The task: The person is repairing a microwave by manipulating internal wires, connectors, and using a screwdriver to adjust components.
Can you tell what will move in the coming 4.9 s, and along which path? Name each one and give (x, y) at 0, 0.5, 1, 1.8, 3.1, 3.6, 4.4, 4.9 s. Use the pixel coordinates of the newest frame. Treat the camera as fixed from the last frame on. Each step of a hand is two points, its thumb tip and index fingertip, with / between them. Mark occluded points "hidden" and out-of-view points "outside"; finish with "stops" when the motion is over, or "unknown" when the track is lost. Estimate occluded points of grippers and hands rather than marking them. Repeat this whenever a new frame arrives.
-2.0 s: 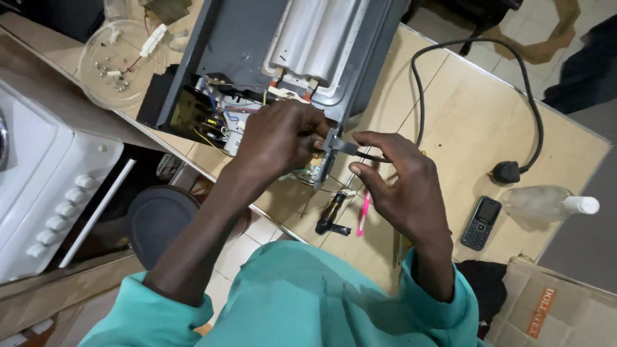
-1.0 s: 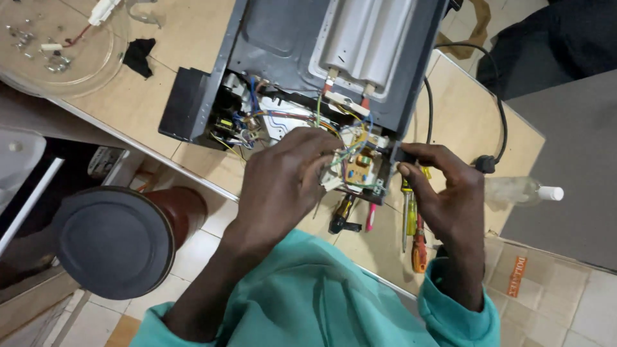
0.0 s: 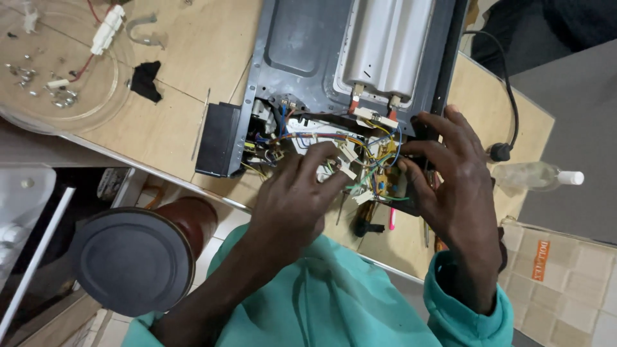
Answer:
bundle of colored wires with white connectors: (366, 173) (377, 166) (389, 172) (395, 181) (383, 153) (373, 187) (402, 178) (392, 189)
left hand: (314, 201)/(341, 177) (370, 208)/(375, 202) (388, 226)/(394, 224) (378, 224)/(392, 233) (358, 156)/(374, 134) (387, 229)/(389, 243) (366, 225)/(379, 231) (356, 169)/(350, 170)
right hand: (407, 160)/(403, 148) (414, 171)/(413, 158) (398, 184)/(400, 178) (457, 210)/(451, 208) (388, 195)/(386, 187) (365, 171)/(370, 170) (435, 185)/(428, 171) (426, 204)/(416, 190)

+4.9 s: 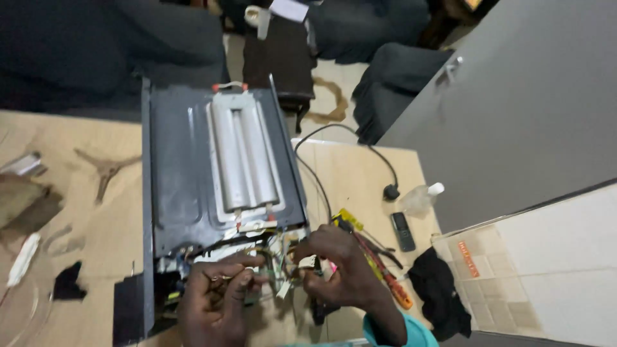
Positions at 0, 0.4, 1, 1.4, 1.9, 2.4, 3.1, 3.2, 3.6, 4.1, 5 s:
bundle of colored wires with white connectors: (277, 272) (277, 263) (287, 251) (280, 257) (277, 255) (277, 240) (273, 239) (273, 239) (267, 240) (266, 245) (271, 258)
left hand: (244, 271)/(241, 274) (282, 266)/(283, 255) (283, 254)/(285, 251) (266, 250)/(284, 234) (247, 275)/(264, 253) (272, 237)/(295, 222) (261, 229)/(242, 234) (261, 226)/(238, 240) (262, 219)/(236, 255) (264, 228)/(247, 260) (279, 252)/(271, 262)
right hand: (303, 271)/(295, 263) (286, 254)/(283, 246) (293, 250)/(291, 238) (305, 244)/(297, 233) (297, 272)/(292, 267) (283, 241)/(287, 221) (282, 274)/(297, 251) (280, 267)/(294, 245) (283, 255)/(275, 247) (277, 233)/(274, 225) (318, 288)/(324, 278)

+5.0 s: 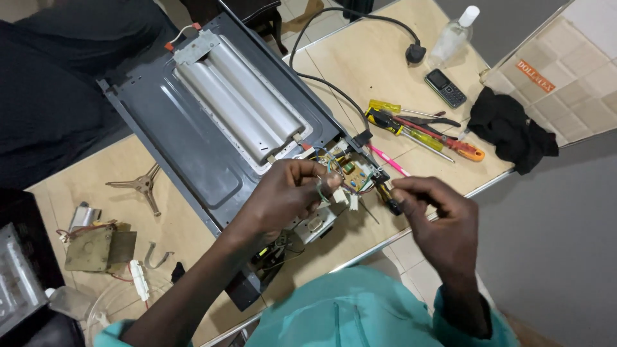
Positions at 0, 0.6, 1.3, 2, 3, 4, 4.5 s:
bundle of colored wires with white connectors: (333, 187) (335, 186) (336, 174) (335, 170) (340, 177) (326, 172) (322, 170)
left hand: (337, 178)/(335, 190) (340, 173)/(336, 185) (337, 188)/(338, 182) (335, 186)/(336, 185) (339, 170)/(332, 183) (302, 167)/(311, 162) (292, 164)/(312, 164)
right hand: (393, 190)/(394, 179) (421, 164)/(424, 154) (407, 198)/(406, 191) (394, 183)/(392, 178) (412, 194)/(410, 187) (346, 212)/(360, 205) (362, 198)/(355, 187)

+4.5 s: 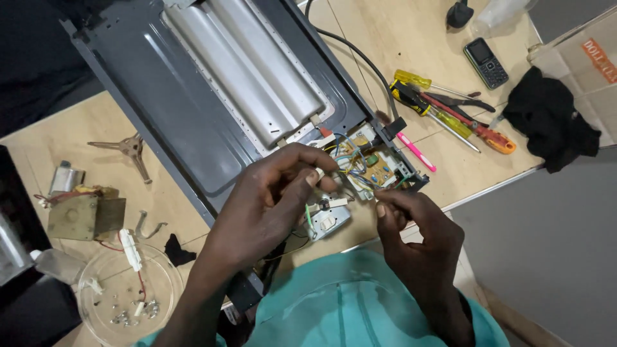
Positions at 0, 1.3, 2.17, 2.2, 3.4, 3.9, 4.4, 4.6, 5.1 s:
bundle of colored wires with white connectors: (345, 173) (341, 188) (345, 190) (345, 189) (342, 187) (346, 187) (338, 180) stops
left hand: (313, 171)/(336, 169) (339, 230)/(330, 180) (338, 227)/(331, 191) (338, 227)/(331, 190) (330, 223)/(321, 192) (335, 226)/(329, 191) (319, 219)/(310, 179) (318, 221)/(311, 178) (313, 215)/(289, 169)
right hand: (387, 206)/(380, 192) (375, 209)/(372, 193) (357, 231)/(362, 217) (357, 232)/(363, 216) (356, 225)/(370, 206) (356, 225)/(373, 200) (382, 181)/(390, 183) (378, 181)/(387, 167) (392, 193)/(398, 183)

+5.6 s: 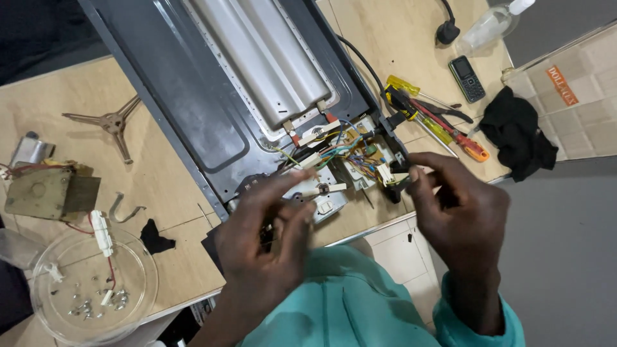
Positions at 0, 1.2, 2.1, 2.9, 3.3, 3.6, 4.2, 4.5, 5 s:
left hand: (311, 208)/(302, 180) (371, 283)/(386, 275) (373, 273)/(386, 269) (377, 269)/(387, 263) (376, 267)/(386, 262) (377, 265)/(386, 258) (381, 264)/(390, 257) (380, 259)/(389, 252) (384, 261)/(395, 254)
right hand: (413, 170)/(409, 161) (387, 162)/(384, 152) (385, 163)/(376, 162) (388, 161)/(371, 160) (391, 161)/(373, 163) (394, 161)/(375, 165) (383, 166)/(377, 172) stops

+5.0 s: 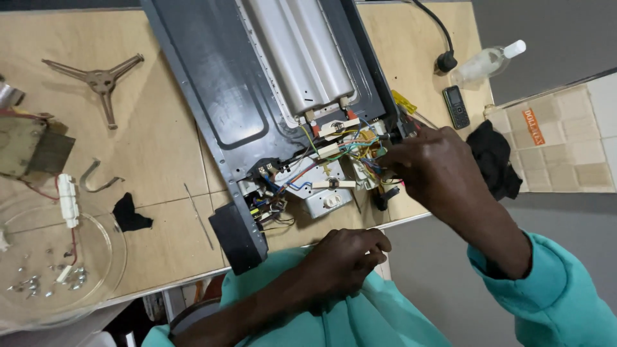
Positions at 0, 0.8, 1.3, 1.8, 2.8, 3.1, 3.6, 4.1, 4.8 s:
bundle of colored wires with white connectors: (356, 148) (355, 146) (356, 145) (356, 150) (377, 144) (383, 140) (377, 159) (369, 159) (365, 160)
left hand: (375, 258)/(386, 253) (363, 260)/(368, 255) (364, 261)/(369, 254) (362, 254)/(368, 250) (386, 174)/(360, 131) (373, 150)/(371, 145) (406, 220)/(431, 188) (394, 212)/(415, 199) (376, 221)/(402, 203)
right hand: (392, 166)/(383, 169) (397, 163)/(384, 156) (396, 164)/(386, 159) (392, 141)/(396, 134) (408, 125)/(424, 101) (406, 106)/(419, 81) (373, 125)/(379, 108) (374, 117)/(370, 104) (374, 120)/(373, 101)

